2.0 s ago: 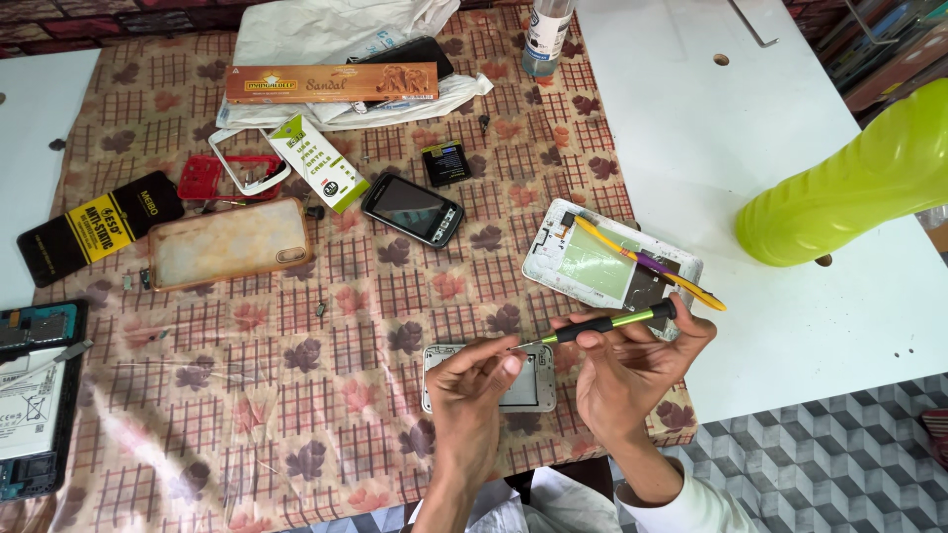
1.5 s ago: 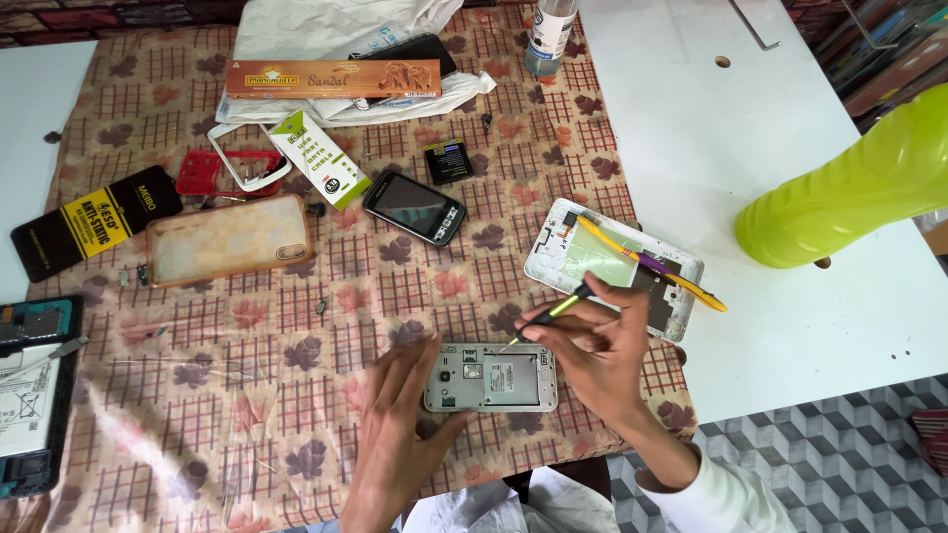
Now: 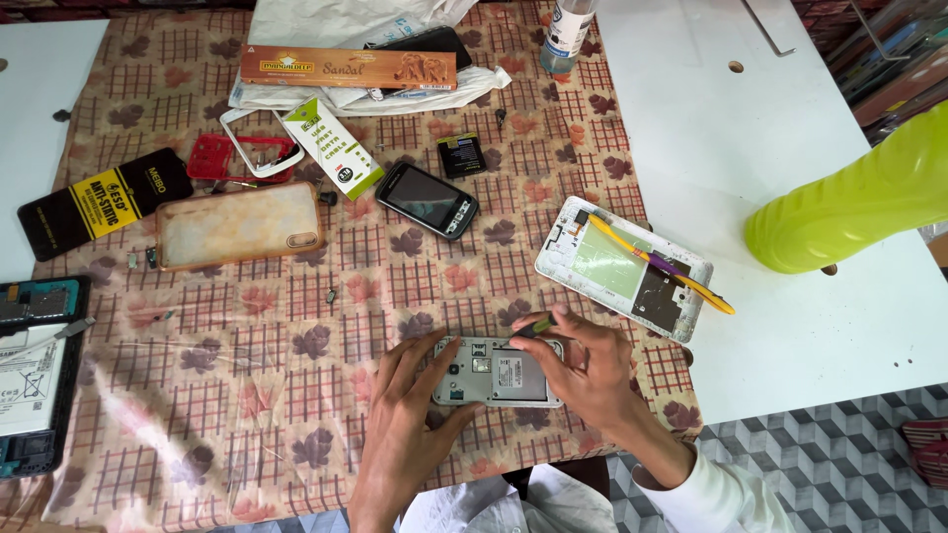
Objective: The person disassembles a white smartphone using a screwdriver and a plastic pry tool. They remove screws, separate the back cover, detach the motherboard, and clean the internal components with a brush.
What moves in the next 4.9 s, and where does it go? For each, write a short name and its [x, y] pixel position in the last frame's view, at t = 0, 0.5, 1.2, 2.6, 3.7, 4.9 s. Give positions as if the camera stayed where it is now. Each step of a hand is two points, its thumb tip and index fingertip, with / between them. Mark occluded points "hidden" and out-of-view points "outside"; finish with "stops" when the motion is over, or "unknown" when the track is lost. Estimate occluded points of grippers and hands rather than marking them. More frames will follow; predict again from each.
black and green precision screwdriver: [535, 327] [550, 328] [578, 285] [579, 291] [569, 297] [624, 329]
left hand: [481, 417]/[456, 340] [482, 414]/[455, 340] [480, 413]/[454, 342] [482, 415]/[455, 344] [511, 348]/[504, 340] [473, 324]/[474, 297]
right hand: [523, 343]/[556, 301] [538, 343]/[578, 299] [560, 300]/[608, 258] [563, 303]/[615, 260] [546, 315]/[603, 267] [610, 341]/[669, 304]

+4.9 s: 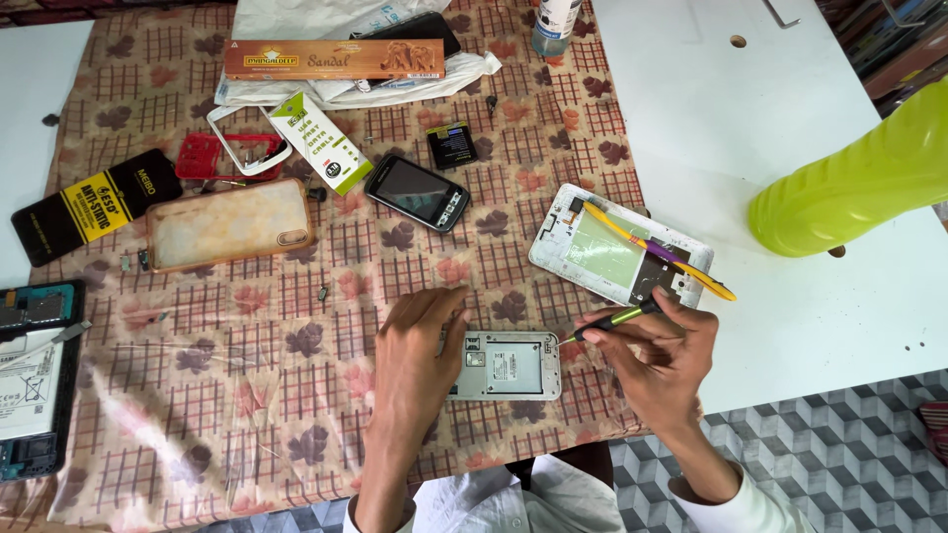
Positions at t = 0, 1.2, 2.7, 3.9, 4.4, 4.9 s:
black and green precision screwdriver: [613, 318] [601, 311] [588, 310] stops
left hand: [462, 316]/[462, 289] [475, 414]/[452, 329] [470, 416]/[444, 332] stops
right hand: [600, 330]/[658, 291] [586, 324]/[638, 283] [578, 332]/[610, 281] [583, 339]/[605, 297] [556, 341]/[603, 289] [568, 328]/[608, 275]

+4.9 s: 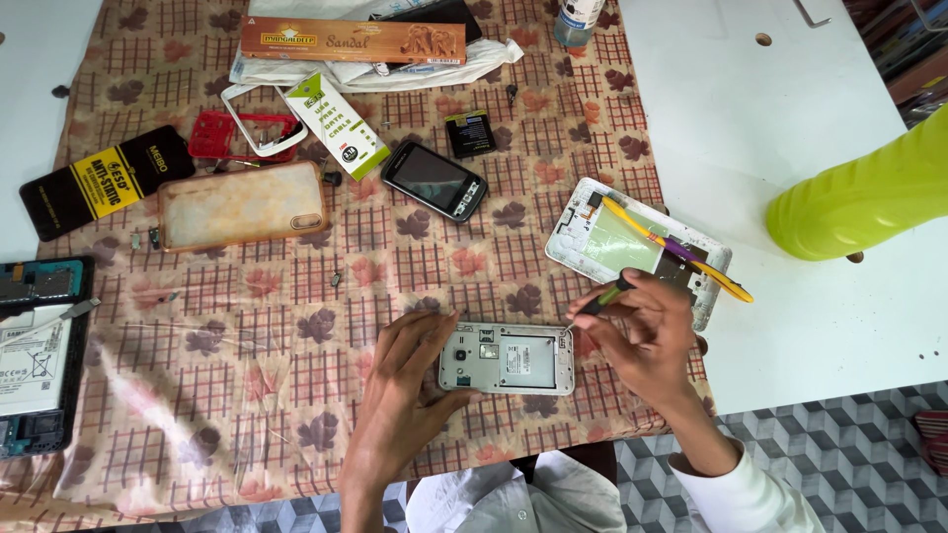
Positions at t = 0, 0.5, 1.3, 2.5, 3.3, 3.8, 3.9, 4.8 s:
black and green precision screwdriver: [598, 302] [599, 304] [595, 299] [615, 295] [566, 339] [561, 332] [562, 328] [560, 323]
right hand: [580, 321]/[625, 269] [588, 325]/[632, 280] [571, 334]/[628, 276] [596, 316]/[660, 262] [581, 347]/[571, 333] [583, 344]/[584, 333] [570, 340]/[574, 326] [566, 337]/[570, 319]

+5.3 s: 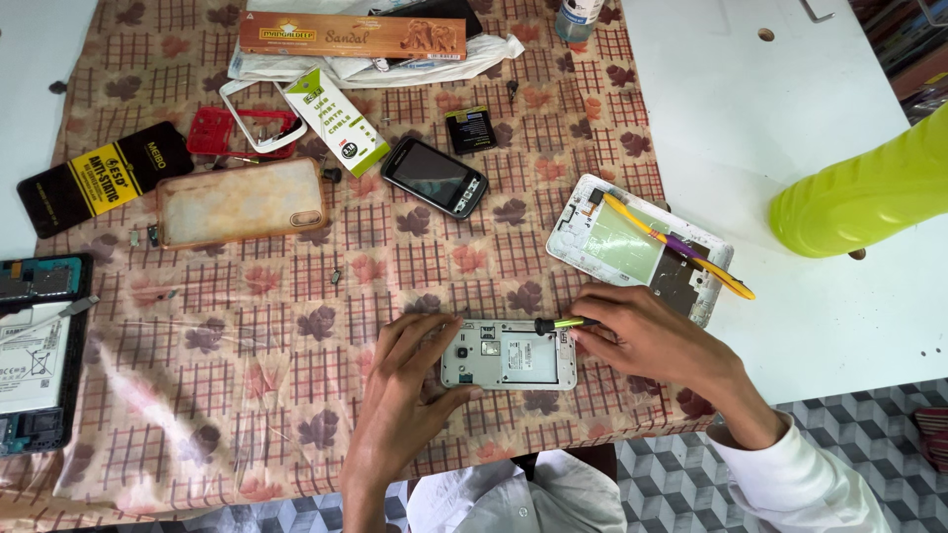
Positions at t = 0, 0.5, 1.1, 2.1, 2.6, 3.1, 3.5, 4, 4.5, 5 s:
black and green precision screwdriver: [579, 321] [565, 326] [561, 320] [565, 293] [545, 283] [623, 342] [621, 360] [603, 376] [606, 368] [601, 383]
right hand: [579, 342]/[574, 327] [573, 336]/[569, 325] [574, 326]/[571, 318] [563, 311]/[559, 294] [536, 299]/[527, 282] [617, 350]/[649, 302] [626, 362]/[658, 335] [584, 387]/[628, 367] [578, 392]/[634, 358] [585, 391]/[619, 372]

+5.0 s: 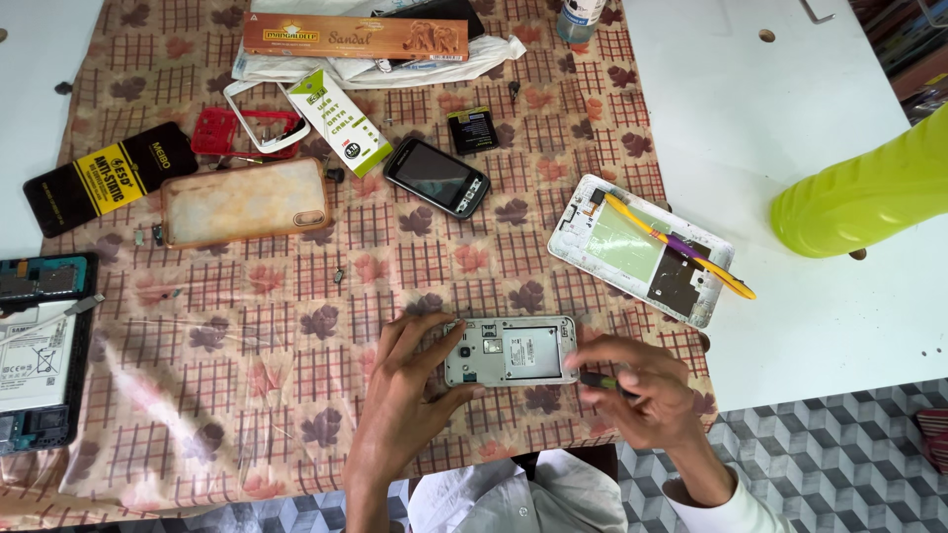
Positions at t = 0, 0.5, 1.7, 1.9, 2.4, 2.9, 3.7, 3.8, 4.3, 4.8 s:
black and green precision screwdriver: [603, 382] [605, 357] [611, 366] stops
right hand: [586, 390]/[621, 371] [588, 386]/[633, 342] [606, 382]/[637, 356] [584, 396]/[634, 357] [594, 370]/[638, 345] [597, 378]/[638, 359] [600, 379]/[640, 353] [607, 384]/[637, 355] [591, 404]/[643, 363] [591, 382]/[649, 347]

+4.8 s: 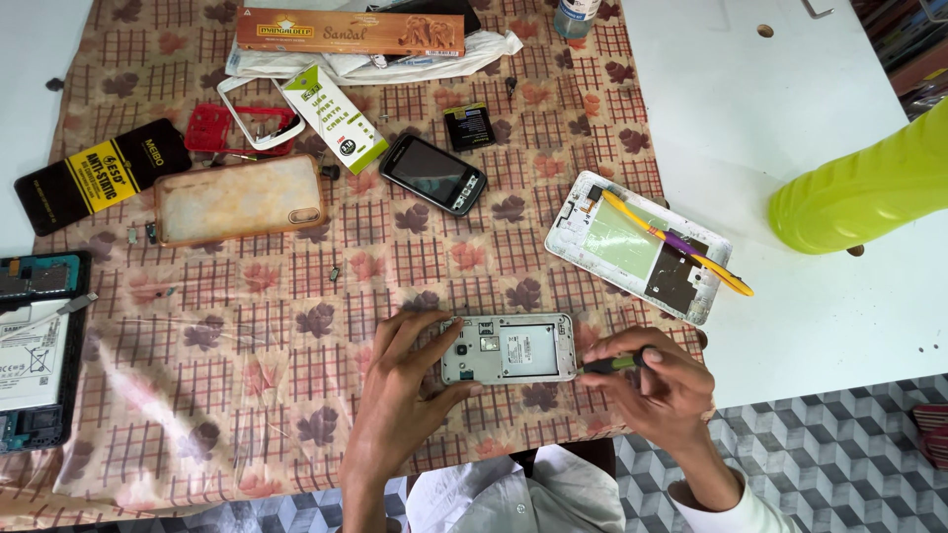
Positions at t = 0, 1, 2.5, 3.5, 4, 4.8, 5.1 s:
black and green precision screwdriver: [613, 363] [623, 339] [539, 294] [524, 300] stops
left hand: [477, 395]/[459, 326] [477, 396]/[462, 323] [489, 333]/[475, 292] [484, 393]/[458, 312] [470, 399]/[452, 309] stops
right hand: [589, 380]/[646, 345] [614, 352]/[663, 322] [536, 308]/[564, 258] [524, 315]/[534, 279] [510, 332]/[539, 288] [524, 311]/[529, 272] [510, 341]/[531, 281]

